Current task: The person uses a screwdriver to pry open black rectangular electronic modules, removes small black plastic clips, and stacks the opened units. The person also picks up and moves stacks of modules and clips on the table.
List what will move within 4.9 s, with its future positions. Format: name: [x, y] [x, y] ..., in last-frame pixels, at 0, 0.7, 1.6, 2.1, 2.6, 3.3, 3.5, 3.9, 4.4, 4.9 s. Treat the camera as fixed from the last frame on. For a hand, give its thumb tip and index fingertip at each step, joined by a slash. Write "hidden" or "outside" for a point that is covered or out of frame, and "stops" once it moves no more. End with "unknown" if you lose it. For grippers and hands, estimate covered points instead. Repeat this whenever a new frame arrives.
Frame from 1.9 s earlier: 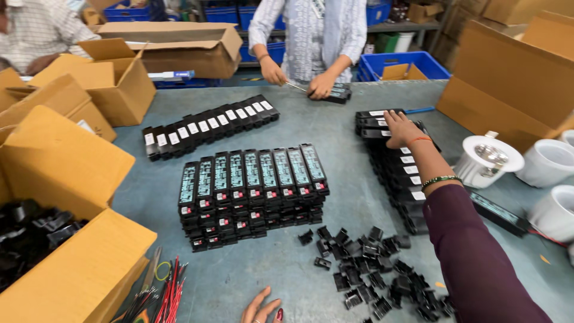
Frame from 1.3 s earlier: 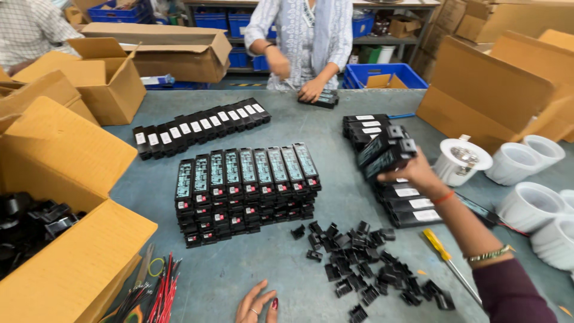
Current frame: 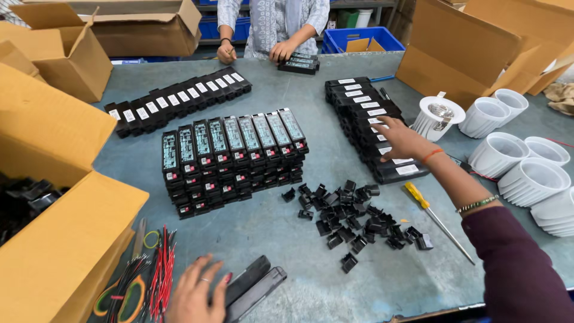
black rectangular module: [257, 294] [255, 286] [251, 302] [241, 292] [240, 290] [241, 290] [241, 290] [241, 290] [241, 290] [236, 293]
black rectangular module: [244, 280] [233, 267] [227, 270] stops
left hand: [225, 281]/[219, 266] [236, 262]/[232, 243] [274, 298]/[264, 269] [250, 285]/[223, 252] [245, 282]/[222, 253] [247, 282]/[224, 253] [250, 285]/[228, 255] [244, 282]/[221, 252] [246, 281]/[221, 251] [246, 282]/[227, 259]
right hand: [383, 162]/[369, 123] [382, 152]/[375, 119] [385, 146]/[384, 110] [388, 149]/[370, 111] [387, 149]/[364, 116] [385, 149]/[359, 118] [387, 149]/[356, 119] [390, 153]/[357, 126] [390, 157]/[356, 123] [390, 156]/[382, 113]

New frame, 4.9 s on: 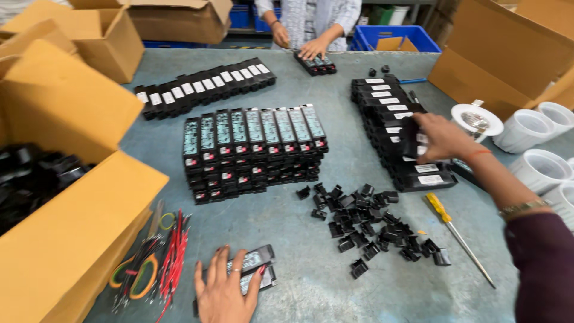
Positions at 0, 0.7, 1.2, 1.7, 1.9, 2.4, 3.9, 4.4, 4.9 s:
bunch of three black modules: [414, 140] [307, 230] [261, 220] [246, 231] stops
left hand: [258, 276]/[241, 251] [315, 277]/[259, 212] [255, 260]/[235, 197] [242, 255]/[231, 210] [242, 253]/[228, 209] [243, 237]/[231, 205] [255, 242]/[238, 211] stops
right hand: [418, 162]/[413, 115] [324, 266]/[296, 204] [285, 251]/[287, 170] [268, 249]/[260, 203] [269, 251]/[261, 211] [271, 251]/[258, 235] [409, 135]/[393, 105] [393, 130]/[382, 97] [409, 142]/[388, 109]

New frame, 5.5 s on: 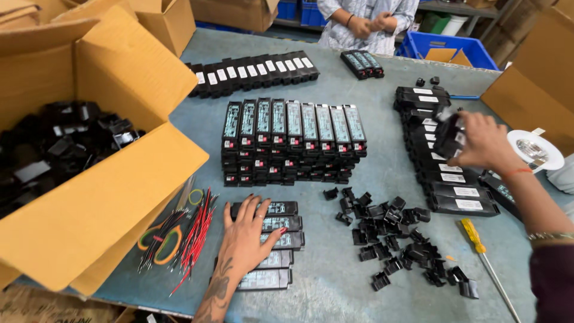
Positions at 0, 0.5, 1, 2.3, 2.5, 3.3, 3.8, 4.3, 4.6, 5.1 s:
bunch of three black modules: [453, 136] [384, 240] [349, 275] [370, 288] [375, 299] [381, 303] [383, 290] [382, 299] [379, 293] [366, 291]
left hand: [280, 232]/[265, 201] [371, 305]/[333, 220] [356, 317]/[320, 236] outside/[347, 246] outside/[351, 257] outside/[368, 269] outside/[372, 258] outside/[361, 269] outside/[355, 276] outside/[360, 269]
right hand: [450, 163]/[460, 113] [384, 274]/[375, 206] [358, 320]/[351, 232] outside/[385, 244] outside/[387, 263] [399, 279]/[387, 254] [413, 270]/[411, 246] [432, 273]/[414, 249] [357, 259]/[345, 246] [371, 308]/[367, 256]

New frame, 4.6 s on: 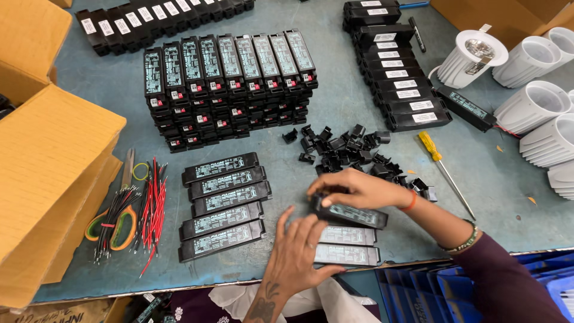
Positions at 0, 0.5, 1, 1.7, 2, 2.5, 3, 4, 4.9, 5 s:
black rectangular module: [222, 240] [222, 240] [231, 240] [239, 215] [232, 213] stops
black rectangular module: [222, 221] [222, 221] [229, 220] [238, 195] [230, 195] stops
bunch of three black modules: [226, 182] [226, 182] [229, 184] [239, 163] [235, 160] stops
bunch of three black modules: [346, 235] [337, 236] [334, 239] [262, 249] [255, 248] [250, 245] [250, 243] [240, 250] stops
handful of black plastic clips: [363, 163] [363, 163] [363, 163] [363, 163] [363, 163] [363, 163] [363, 163] [363, 163] [361, 152] [360, 152]
left hand: [347, 274]/[324, 221] [344, 279]/[326, 215] [266, 244]/[237, 193] [215, 238]/[205, 203] [224, 255]/[200, 222] [240, 240]/[213, 211] [256, 242]/[239, 210] [321, 247]/[300, 202] [341, 146]/[342, 139] [340, 144]/[346, 138]
right hand: [323, 205]/[309, 195] [342, 248]/[333, 200] [344, 274]/[323, 220] [273, 290]/[250, 255] [278, 282]/[273, 209] [257, 284]/[273, 209] [290, 249]/[298, 195] [391, 209]/[418, 160] [354, 158]/[356, 138] [355, 155]/[353, 141]

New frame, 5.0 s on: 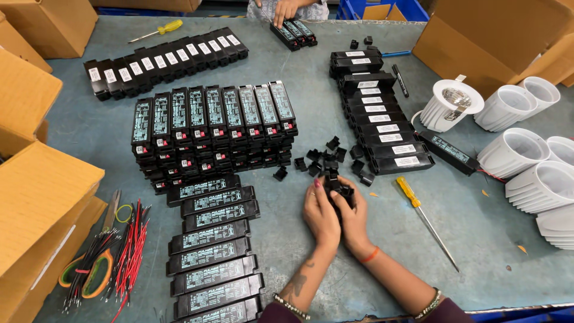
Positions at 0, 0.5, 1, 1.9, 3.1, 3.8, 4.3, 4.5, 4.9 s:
handful of black plastic clips: [339, 192] [341, 189] outside hidden hidden hidden hidden hidden hidden
small handful of black plastic clips: [326, 161] [326, 161] [326, 161] [326, 164] [329, 180] [328, 196] [326, 188] [282, 158] outside
left hand: [320, 184]/[326, 177] [324, 176]/[327, 170] outside [325, 190]/[314, 169] [328, 178]/[310, 164] [315, 177]/[316, 171] [306, 165]/[316, 163] [255, 132]/[265, 130] outside
right hand: [336, 194]/[335, 180] [336, 187]/[332, 173] outside [344, 146]/[342, 138] [330, 189]/[331, 159] [333, 171]/[319, 166] [334, 160]/[317, 158] [291, 125]/[272, 120] outside

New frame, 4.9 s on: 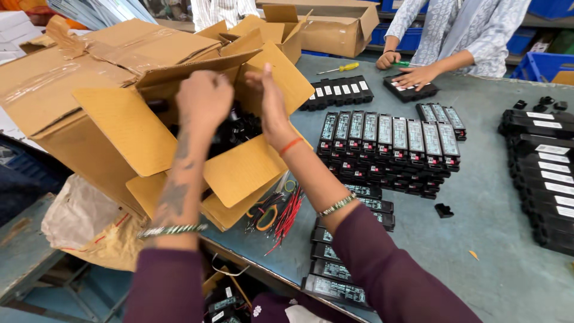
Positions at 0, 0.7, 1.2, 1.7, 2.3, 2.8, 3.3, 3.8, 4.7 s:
bunch of three black modules: [339, 271] [339, 271] [339, 271] [339, 271] [339, 271] [339, 271] [339, 271] [355, 271] [358, 276]
small black plastic clip: [443, 211] [424, 207] [341, 164] hidden hidden hidden hidden hidden hidden
yellow-handled screwdriver: outside outside outside outside outside [549, 269] [485, 288] [495, 322] [471, 321]
left hand: [228, 74]/[226, 82] [314, 228]/[314, 200] [319, 296]/[322, 266] [327, 303]/[326, 274] [368, 319]/[364, 285] [368, 320]/[367, 290] [373, 312]/[375, 285] [397, 316]/[400, 292] [415, 322]/[402, 295]
right hand: [266, 66]/[247, 73] [419, 217]/[425, 196] [353, 180]/[345, 169] [455, 214]/[449, 196] outside [567, 285]/outside [510, 320]/[506, 296] outside/[499, 321] outside/[475, 316]

